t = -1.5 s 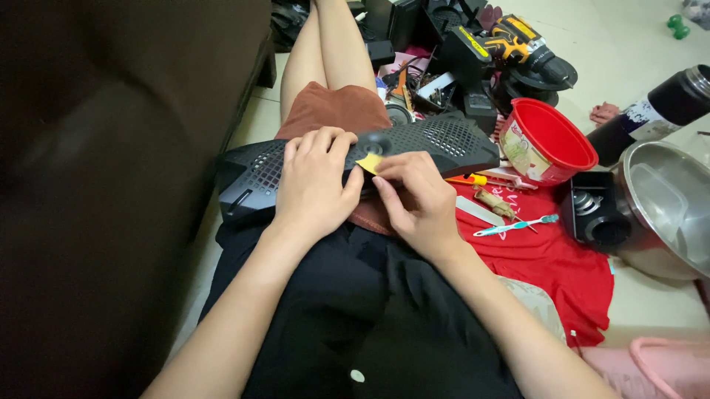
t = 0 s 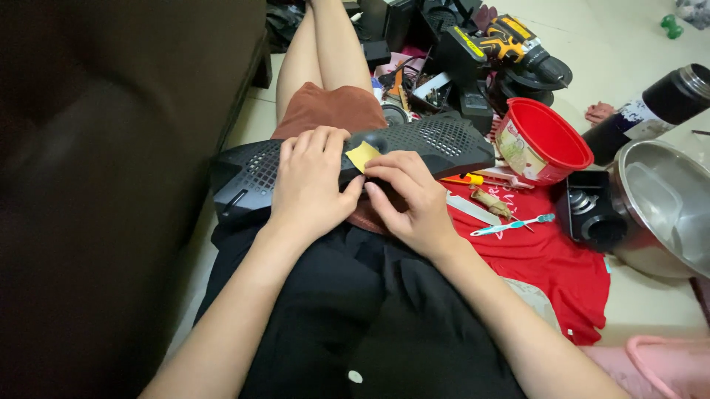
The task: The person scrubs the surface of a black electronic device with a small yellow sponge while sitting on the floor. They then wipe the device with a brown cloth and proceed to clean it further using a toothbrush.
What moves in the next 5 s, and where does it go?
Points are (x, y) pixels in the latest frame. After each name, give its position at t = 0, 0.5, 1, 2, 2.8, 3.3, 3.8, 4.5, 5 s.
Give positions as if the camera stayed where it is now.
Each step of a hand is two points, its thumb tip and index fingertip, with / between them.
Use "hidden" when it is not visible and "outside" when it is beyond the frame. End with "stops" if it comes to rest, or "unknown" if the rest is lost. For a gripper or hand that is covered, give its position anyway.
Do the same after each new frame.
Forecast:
small yellow sponge: (363, 156) (381, 122) (481, 120) (342, 140) (462, 145) (356, 156) (361, 157) (358, 156) (360, 149)
long black perforated electronic device: (357, 166) (363, 159) (362, 157) (344, 163) (361, 157) (358, 166) (355, 171) (359, 147) (358, 143)
left hand: (357, 180)/(348, 139) (364, 178)/(345, 130) (364, 176)/(347, 139) (351, 183)/(327, 130) (364, 174)/(346, 140) (359, 174)/(358, 147) (360, 171)/(352, 172) (356, 164)/(349, 168) (358, 162)/(352, 163)
right hand: (367, 183)/(364, 173) (391, 145)/(385, 135) (484, 129)/(479, 130) (354, 154)/(352, 149) (467, 162)/(468, 160) (366, 165)/(368, 168) (369, 167)/(370, 165) (364, 163)/(358, 165) (367, 158)/(361, 160)

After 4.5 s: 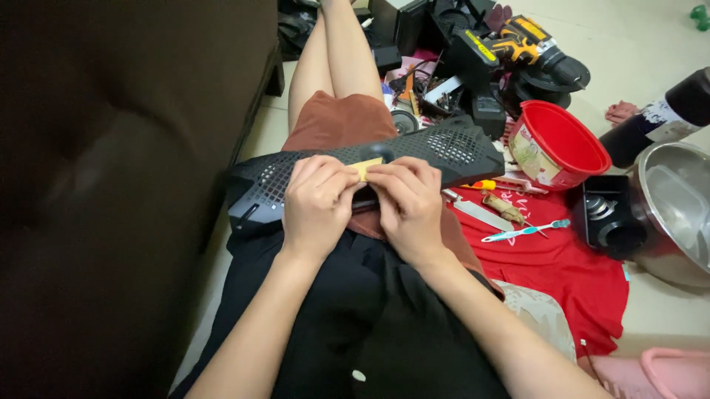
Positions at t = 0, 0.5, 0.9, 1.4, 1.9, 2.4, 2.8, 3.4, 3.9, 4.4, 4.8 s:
left hand: (364, 176)/(356, 180) (365, 174)/(359, 176) (369, 175)/(362, 177) (371, 177)/(366, 179) (375, 176)/(371, 179) (368, 173)/(364, 168) (374, 174)/(368, 168) (370, 171)/(366, 166) (373, 173)/(368, 169) stops
right hand: (371, 175)/(365, 178) (374, 170)/(368, 173) (378, 169)/(371, 173) (378, 174)/(372, 180) (378, 169)/(375, 175) (377, 173)/(371, 179) (378, 167)/(373, 170) (382, 171)/(375, 175) (380, 171)/(376, 175) (385, 168)/(377, 172) (383, 167)/(378, 171)

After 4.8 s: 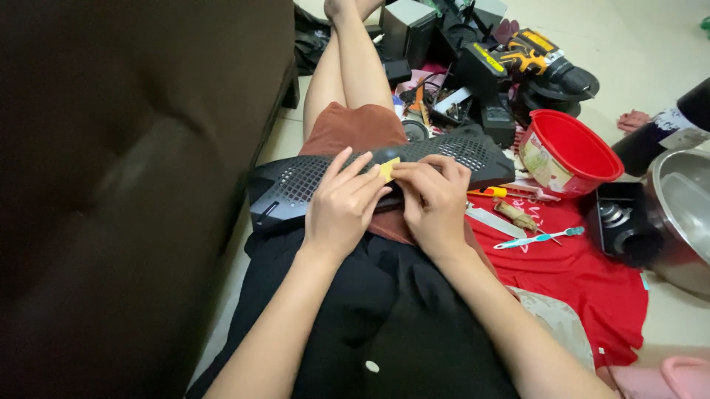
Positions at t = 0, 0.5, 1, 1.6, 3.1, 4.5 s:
small yellow sponge: (388, 168) (384, 172) (376, 170) (399, 168) (509, 144) (400, 165)
long black perforated electronic device: (382, 163) (379, 164) (380, 166) (383, 178) stops
left hand: (391, 181)/(385, 173) (389, 183)/(382, 173) (388, 184)/(383, 174) (384, 189)/(364, 163) stops
right hand: (396, 172)/(391, 175) (393, 175)/(386, 178) (387, 177)/(380, 174) (394, 177)/(400, 180) (501, 150)/(504, 148) (401, 173)/(400, 176)

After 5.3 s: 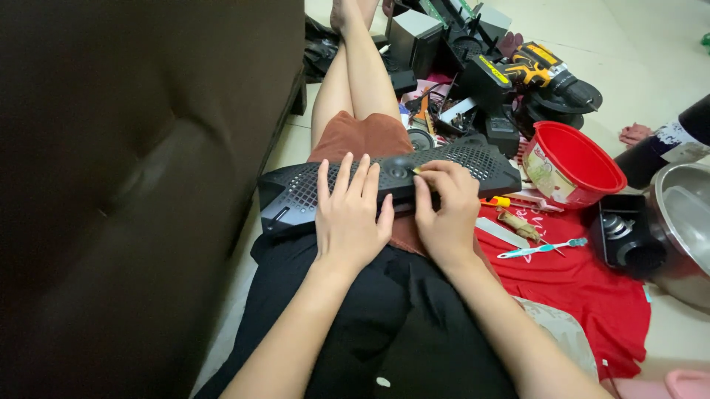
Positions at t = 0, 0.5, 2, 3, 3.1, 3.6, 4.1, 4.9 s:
small yellow sponge: (417, 171) (400, 171) (422, 165) (383, 161) (383, 160) (380, 161) (392, 157) (383, 169)
left hand: (390, 195)/(376, 166) (385, 191)/(371, 156) (381, 193)/(372, 166) (378, 194)/(371, 169) (379, 195)/(370, 169) (379, 195)/(370, 169) (389, 197)/(359, 158) (381, 207)/(354, 164)
right hand: (416, 176)/(416, 181) (400, 175)/(400, 178) (428, 168)/(428, 172) (388, 165)/(388, 169) (389, 164)/(388, 168) (386, 164)/(387, 167) (396, 161)/(394, 165) (385, 174)/(384, 178)

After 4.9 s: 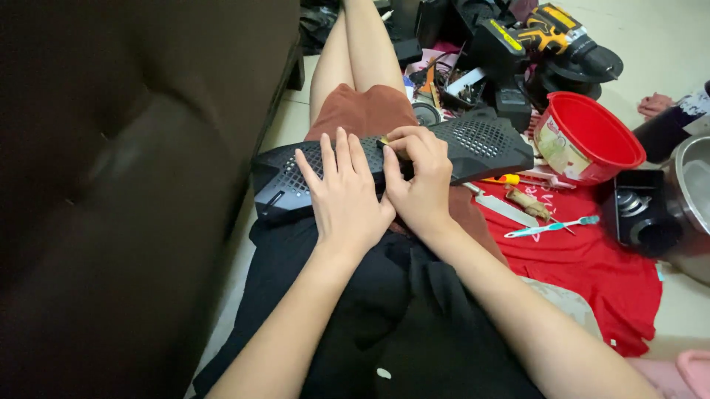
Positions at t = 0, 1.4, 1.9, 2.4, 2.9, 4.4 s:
left hand: (382, 184)/(352, 137) (388, 179)/(351, 135) (386, 178)/(353, 135) (390, 179)/(356, 139) stops

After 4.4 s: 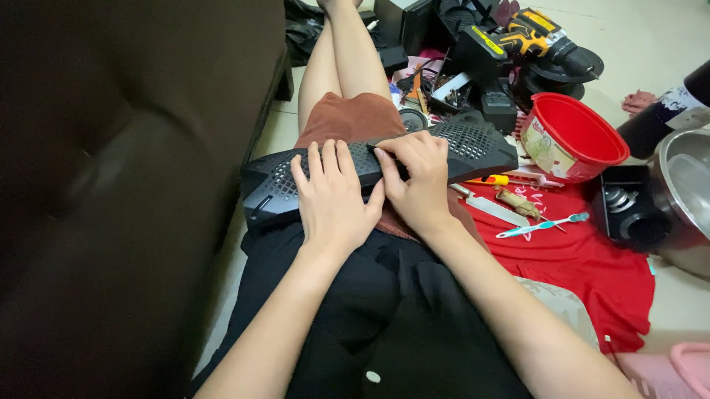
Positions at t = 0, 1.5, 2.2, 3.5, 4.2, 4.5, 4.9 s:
small yellow sponge: (373, 146) (372, 151) (366, 150) (362, 156) (359, 154) (390, 144) (407, 136)
right hand: (377, 147)/(375, 148) (373, 151)/(373, 155) (367, 154)/(367, 156) (367, 162)/(362, 163) (367, 161)/(362, 156) (395, 147)/(394, 144) (415, 140)/(414, 139)

